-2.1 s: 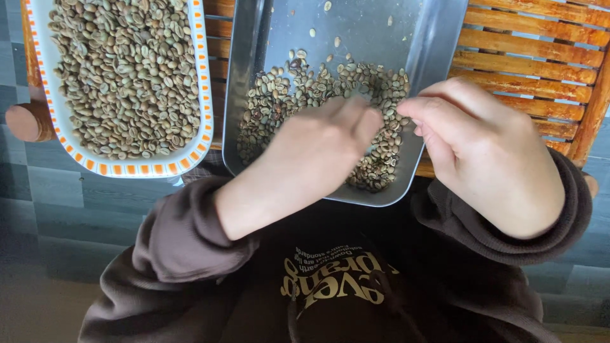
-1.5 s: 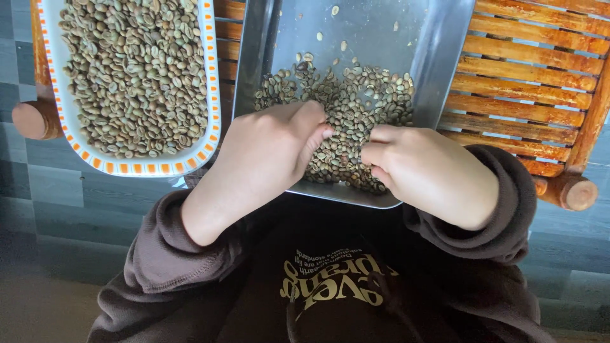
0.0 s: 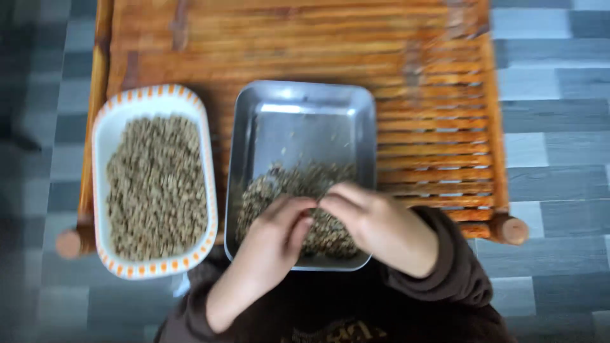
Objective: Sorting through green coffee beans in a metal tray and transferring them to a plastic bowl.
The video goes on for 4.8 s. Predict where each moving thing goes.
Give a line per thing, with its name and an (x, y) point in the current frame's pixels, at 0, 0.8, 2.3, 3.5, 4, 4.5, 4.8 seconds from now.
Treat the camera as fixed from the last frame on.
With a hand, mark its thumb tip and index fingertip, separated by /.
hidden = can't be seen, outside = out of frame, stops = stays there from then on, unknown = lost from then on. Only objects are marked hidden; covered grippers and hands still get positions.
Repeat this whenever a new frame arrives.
left hand: (307, 226)/(315, 206) (161, 215)/(142, 190) (291, 206)/(292, 202) (294, 203)/(295, 196) (273, 212)/(277, 196) (289, 209)/(295, 203) (285, 208)/(298, 193)
right hand: (344, 212)/(322, 203) (327, 214)/(318, 210) (342, 186)/(319, 176) (331, 211)/(320, 206) (330, 202)/(321, 201) (333, 183)/(320, 185) (338, 183)/(319, 180)

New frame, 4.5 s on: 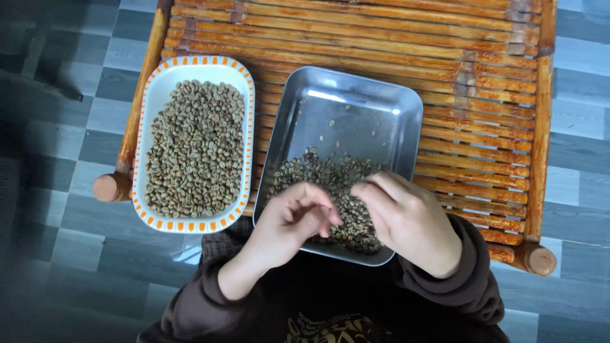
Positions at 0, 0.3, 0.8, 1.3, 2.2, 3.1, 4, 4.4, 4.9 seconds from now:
left hand: (325, 212)/(333, 206) (321, 210)/(336, 198) (319, 216)/(328, 189) (320, 191)/(335, 176) (232, 200)/(234, 189) (298, 203)/(302, 196) (307, 219)/(312, 214) (309, 209)/(313, 205) (320, 216)/(318, 210)
right hand: (371, 194)/(358, 194) (373, 195)/(356, 189) (367, 199)/(354, 188) (373, 187)/(374, 182) (373, 200)/(369, 193) (393, 225)/(378, 207) (389, 218)/(358, 199) (361, 230)/(360, 233) (361, 222)/(354, 220)

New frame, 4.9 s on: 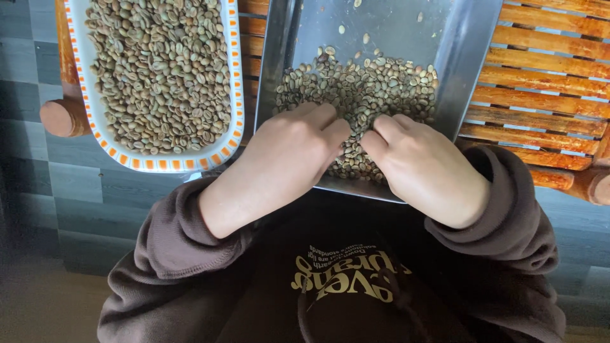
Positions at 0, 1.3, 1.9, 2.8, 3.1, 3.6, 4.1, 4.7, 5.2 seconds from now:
left hand: (334, 147)/(331, 139) (376, 107)/(384, 109) (397, 108)/(398, 96) (223, 70)/(219, 47) (347, 116)/(360, 105) (322, 113)/(338, 116) (297, 125)/(329, 119) (344, 119)/(344, 114) (286, 114)/(280, 115)
right hand: (384, 153)/(376, 150) (454, 110)/(436, 97) (462, 110)/(445, 94) (405, 155)/(368, 145) (471, 127)/(438, 99) (412, 116)/(401, 111) (409, 123)/(392, 105) (406, 122)/(391, 105) (391, 126)/(376, 117)

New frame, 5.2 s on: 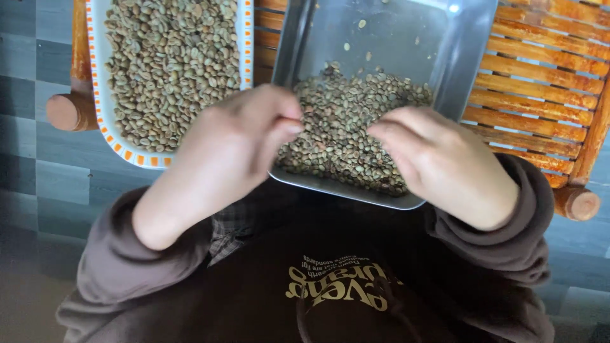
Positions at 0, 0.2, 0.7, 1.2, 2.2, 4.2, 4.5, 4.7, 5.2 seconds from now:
left hand: (295, 120)/(289, 120) (220, 99)/(214, 96) (269, 129)/(272, 121) (365, 148)/(378, 135) (353, 160)/(357, 157) (348, 162)/(356, 145) (345, 156)/(357, 139) (344, 157)/(355, 139) (350, 128)/(354, 108)
right hand: (389, 137)/(376, 128) (358, 155)/(316, 139) (422, 175)/(393, 153) (419, 148)/(408, 128) (381, 167)/(387, 156) outside unknown

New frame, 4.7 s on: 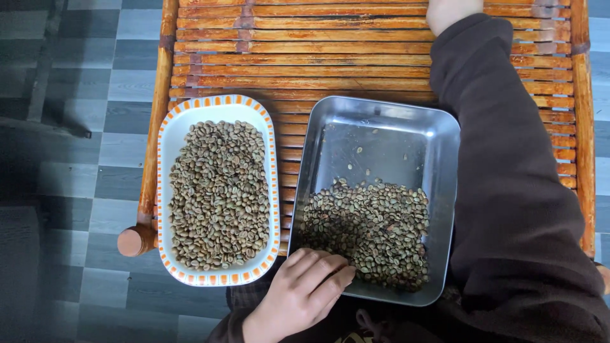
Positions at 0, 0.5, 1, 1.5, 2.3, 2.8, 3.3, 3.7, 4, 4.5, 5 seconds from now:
rectangular metal tray: (376, 198) (376, 198) (376, 198) (376, 198) (376, 198) (376, 198) (376, 198) (376, 206) (368, 188) (376, 185) (374, 186)
left hand: (346, 281)/(352, 267) (346, 261)/(346, 246) (351, 276)/(356, 263) (337, 249)/(346, 244) (362, 235)/(361, 227) (298, 283)/(304, 281) (311, 272)/(325, 261) (283, 273)/(295, 261) (202, 254)/(195, 235) (254, 194)/(246, 153) (255, 178)/(239, 138)

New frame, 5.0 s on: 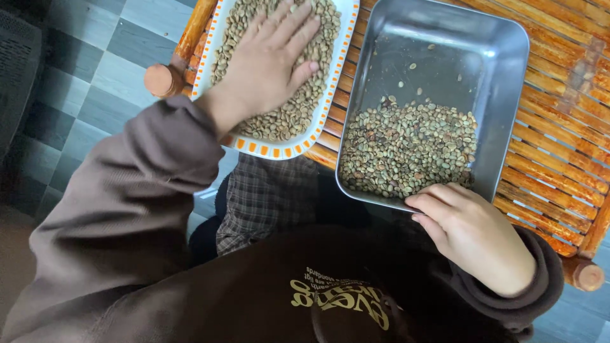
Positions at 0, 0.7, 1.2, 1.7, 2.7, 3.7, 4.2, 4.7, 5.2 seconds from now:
rectangular metal tray: (431, 108) (429, 108) (431, 107) (438, 111) (445, 119) stops
left hand: (317, 62)/(315, 15) (261, 19)/(276, 14) (303, 92)/(305, 41) (356, 92)/(364, 76) (372, 151)/(384, 157) (383, 165)/(394, 163) (390, 165)/(392, 162) (400, 116)/(369, 153) (400, 134)/(401, 143)
right hand: (417, 219)/(409, 205) (413, 219)/(406, 203) (414, 216)/(404, 197) (409, 216)/(402, 206) (467, 193)/(464, 170) (432, 194)/(424, 180) (435, 178)/(441, 180) (410, 188)/(407, 182) (405, 175)/(407, 179)

